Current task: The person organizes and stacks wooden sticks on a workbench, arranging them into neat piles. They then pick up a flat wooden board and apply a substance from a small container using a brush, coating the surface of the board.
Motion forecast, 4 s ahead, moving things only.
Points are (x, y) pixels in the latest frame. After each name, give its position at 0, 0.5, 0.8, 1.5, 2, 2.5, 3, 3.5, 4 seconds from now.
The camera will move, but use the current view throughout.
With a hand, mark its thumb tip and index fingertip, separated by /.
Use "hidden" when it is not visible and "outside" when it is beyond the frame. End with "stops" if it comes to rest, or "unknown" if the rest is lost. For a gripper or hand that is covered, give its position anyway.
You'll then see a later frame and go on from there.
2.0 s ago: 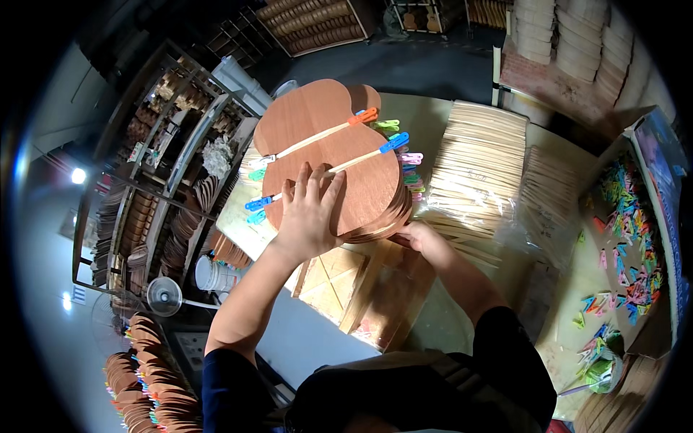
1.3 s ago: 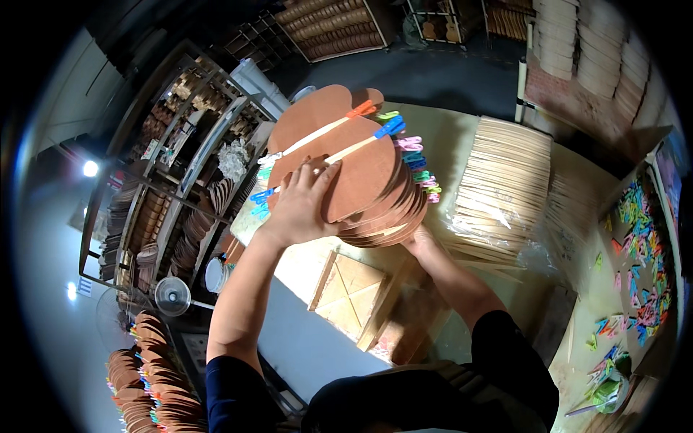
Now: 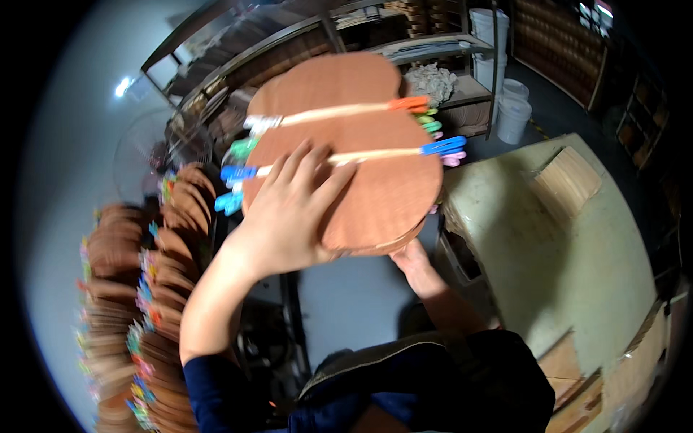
stack of guitar-shaped wooden boards with colored clips: (341, 154) (312, 143) (321, 146) (338, 153) (339, 153) (347, 138) (342, 147) (343, 142) (345, 155)
left hand: (340, 243)/(354, 161) (311, 173)/(317, 134) (321, 164)/(323, 140) (337, 167)/(339, 148) (343, 172)/(343, 151) (349, 170)/(347, 154) (350, 170)/(347, 155) (351, 167)/(347, 152) (350, 165)/(347, 147)
right hand: (402, 217)/(392, 211) (350, 167)/(343, 168) (357, 167)/(352, 169) (374, 180)/(369, 182) (383, 180)/(381, 179) (370, 126)/(371, 126) (351, 123)/(355, 127) (347, 121)/(358, 120) (388, 186)/(381, 187)

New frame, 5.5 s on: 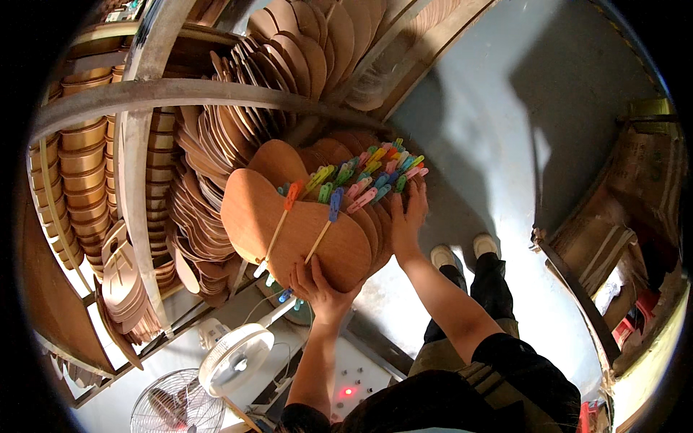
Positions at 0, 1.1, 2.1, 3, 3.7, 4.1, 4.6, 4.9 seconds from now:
stack of guitar-shaped wooden boards with colored clips: (303, 225) (303, 236) (311, 187) (328, 196) (322, 195) (332, 194) (331, 188) (312, 191)
left hand: (361, 277)/(315, 257) (360, 285)/(314, 275) (361, 256)/(325, 226) (355, 261)/(309, 226) (349, 261)/(303, 225) (361, 269)/(308, 225) (364, 260)/(305, 223) (355, 259)/(295, 221)
right hand: (396, 196)/(412, 180) (387, 235)/(386, 218) (397, 199)/(396, 187) (427, 186)/(420, 183) (386, 176)/(402, 169) (417, 193)/(414, 196) (412, 199)/(421, 184) (372, 200)/(398, 177)

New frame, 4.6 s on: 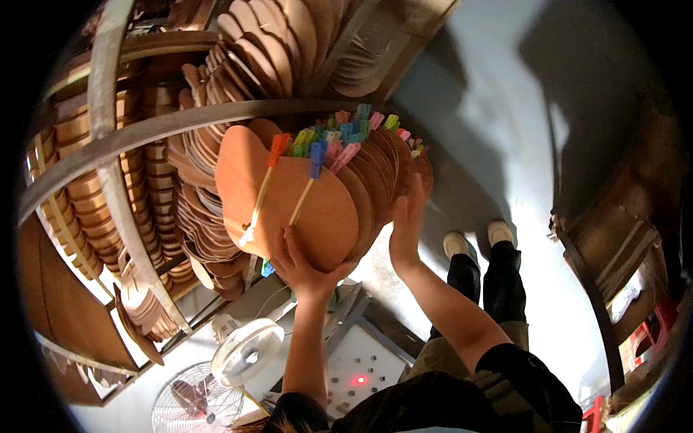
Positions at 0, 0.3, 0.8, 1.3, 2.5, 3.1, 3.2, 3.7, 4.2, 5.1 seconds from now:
stack of guitar-shaped wooden boards with colored clips: (297, 199) (286, 198) (299, 197) (302, 189) (304, 182) (293, 189) (296, 188) (311, 179) stops
left hand: (354, 262)/(287, 228) (345, 260)/(279, 226) (272, 260)/(266, 263) (232, 220)/(248, 210) (324, 263)/(330, 242) (295, 275)/(311, 243) (296, 277)/(317, 248) (382, 310)/(385, 302) (416, 284)/(413, 282) (568, 402)/(565, 398)
right hand: (400, 197)/(416, 176) (356, 200)/(387, 171) (389, 201)/(406, 167) (352, 210)/(378, 164) (404, 144)/(405, 135) (403, 163)/(381, 153) (405, 172)/(392, 161) (510, 269)/(511, 270) (536, 367)/(533, 363) (494, 410)/(494, 408)

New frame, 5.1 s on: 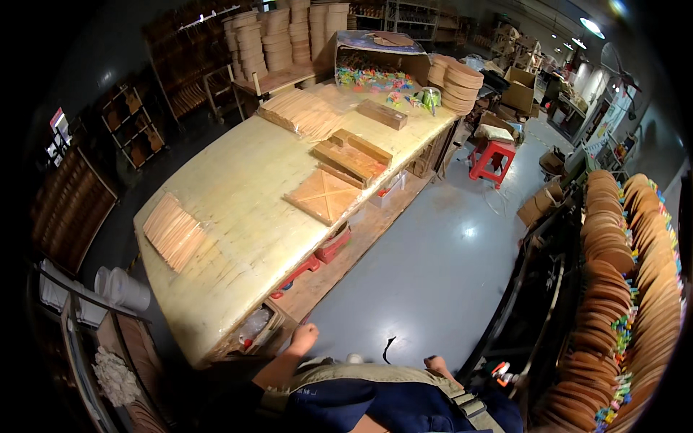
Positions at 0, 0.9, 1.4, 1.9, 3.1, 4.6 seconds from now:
dark rectangular wooden block: (381, 114) (381, 114) (368, 113) (364, 130) (367, 127) (375, 130)
left hand: (313, 336)/(314, 340) (385, 161)/(386, 161) (381, 155)/(382, 155) (387, 155)/(385, 156) (380, 141)/(362, 139) (372, 163)/(372, 165)
right hand: (421, 363)/(423, 362) (436, 227)/(437, 230) (383, 132)/(384, 116) (379, 129)/(379, 125) (373, 127)/(366, 125) (325, 114)/(317, 108)

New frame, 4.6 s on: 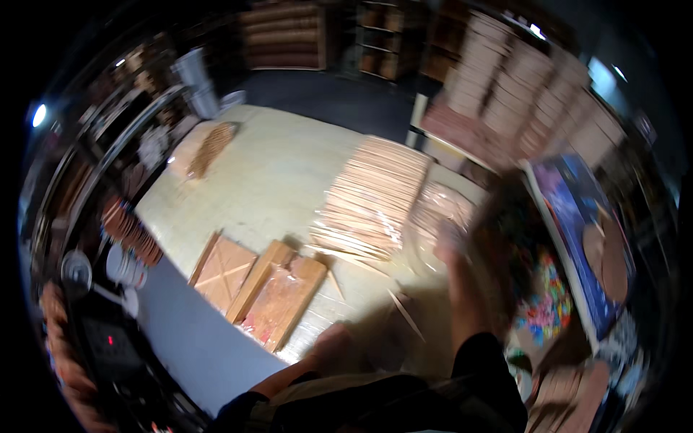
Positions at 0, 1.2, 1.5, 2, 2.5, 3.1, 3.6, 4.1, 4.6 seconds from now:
bundle of short wooden sticks: hidden (432, 289) (404, 305) (393, 316) (397, 337) (404, 314) (410, 322) stops
left hand: (347, 340)/(345, 341) (350, 333)/(349, 335) (360, 324)/(360, 318) (386, 323)/(378, 295) (404, 351)/(403, 313) (384, 372)/(394, 358) (385, 375)/(396, 365) (383, 352)/(391, 348) (383, 352)/(386, 351)
right hand: (438, 240)/(441, 224) (431, 314)/(448, 290) (409, 321)/(419, 302) (393, 332)/(406, 314) (379, 344)/(404, 321) (396, 327)/(416, 301) (429, 350)/(426, 355) (424, 348)/(421, 351) (423, 349)/(421, 351)

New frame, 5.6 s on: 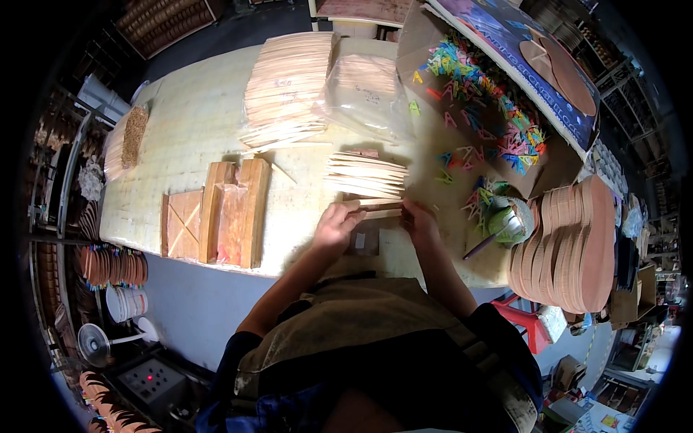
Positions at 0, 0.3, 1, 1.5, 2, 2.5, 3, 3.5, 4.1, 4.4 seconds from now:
right hand: (406, 201)/(403, 203) (398, 202)/(394, 205) (400, 203)/(397, 203) (399, 204)/(394, 206) (397, 195)/(395, 199) (415, 190)/(403, 195) (412, 192)/(400, 196) (406, 187)/(399, 192) (373, 195)/(375, 191) (388, 206)/(388, 206)

